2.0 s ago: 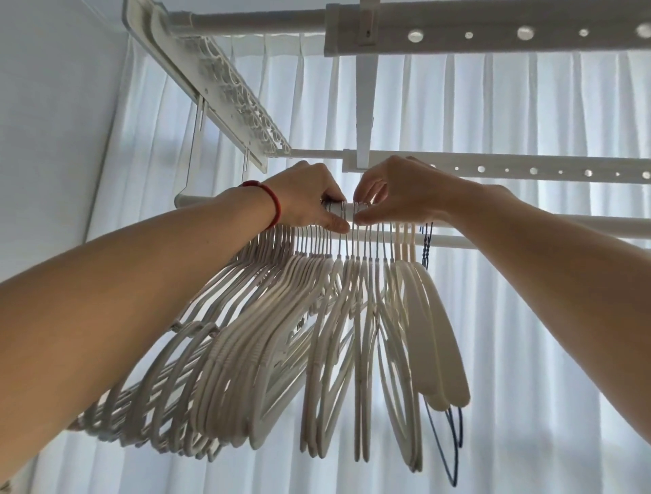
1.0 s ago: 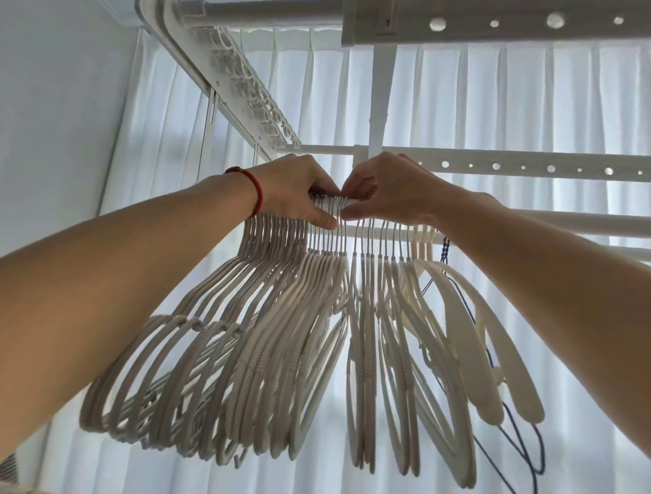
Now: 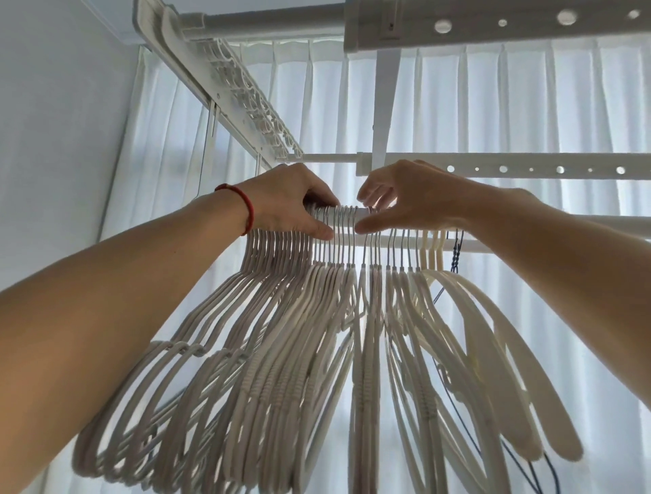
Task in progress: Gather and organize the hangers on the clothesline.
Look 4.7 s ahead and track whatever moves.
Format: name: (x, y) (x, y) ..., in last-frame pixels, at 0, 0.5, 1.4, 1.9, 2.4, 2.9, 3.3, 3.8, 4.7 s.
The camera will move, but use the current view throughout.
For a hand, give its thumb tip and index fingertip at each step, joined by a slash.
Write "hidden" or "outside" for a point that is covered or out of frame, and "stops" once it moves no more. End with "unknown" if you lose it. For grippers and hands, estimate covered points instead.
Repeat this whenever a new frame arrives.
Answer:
bunch of white plastic hangers: (341, 365) (346, 367) (338, 367) (335, 367) (335, 368) (335, 367) (353, 368) stops
left hand: (335, 238)/(339, 209) (376, 222)/(371, 197) (379, 225)/(376, 208) (375, 225)/(378, 206) (375, 229)/(377, 208) (362, 231)/(366, 214) (363, 236)/(366, 207) (359, 235)/(362, 218) (350, 238)/(350, 207)
right hand: (355, 231)/(359, 205) (375, 238)/(375, 211) (377, 237)/(376, 213) (380, 237)/(379, 214) (371, 234)/(375, 204) (373, 233)/(374, 208) (375, 233)/(377, 209) (351, 220)/(365, 216) (343, 227)/(352, 209)

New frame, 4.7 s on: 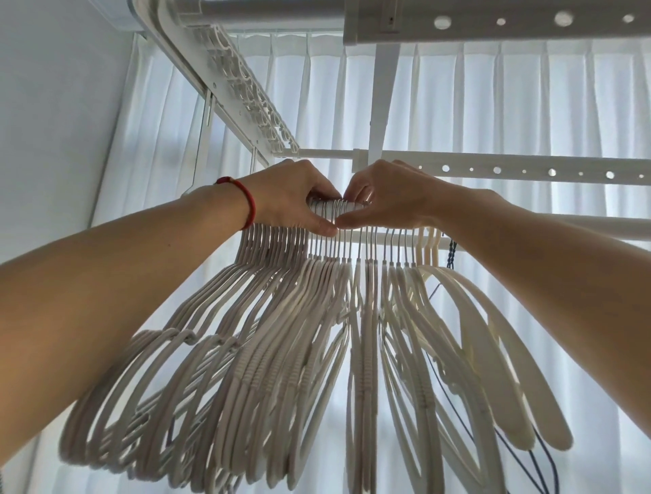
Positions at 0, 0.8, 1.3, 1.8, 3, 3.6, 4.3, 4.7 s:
bunch of white plastic hangers: (338, 362) (345, 364) (349, 363) (346, 365) (354, 367) (337, 362) stops
left hand: (340, 233)/(342, 203) (335, 232)/(334, 207) (327, 232)/(328, 204) (325, 230)/(326, 197) (356, 230)/(359, 195) (356, 230)/(362, 201) (375, 233)/(375, 202) (388, 231)/(381, 200)
right hand: (333, 222)/(344, 204) (329, 226)/(338, 205) (319, 219)/(331, 204) (326, 219)/(333, 205) (353, 228)/(358, 209) (363, 227)/(366, 209) (372, 227)/(375, 205) (387, 230)/(388, 207)

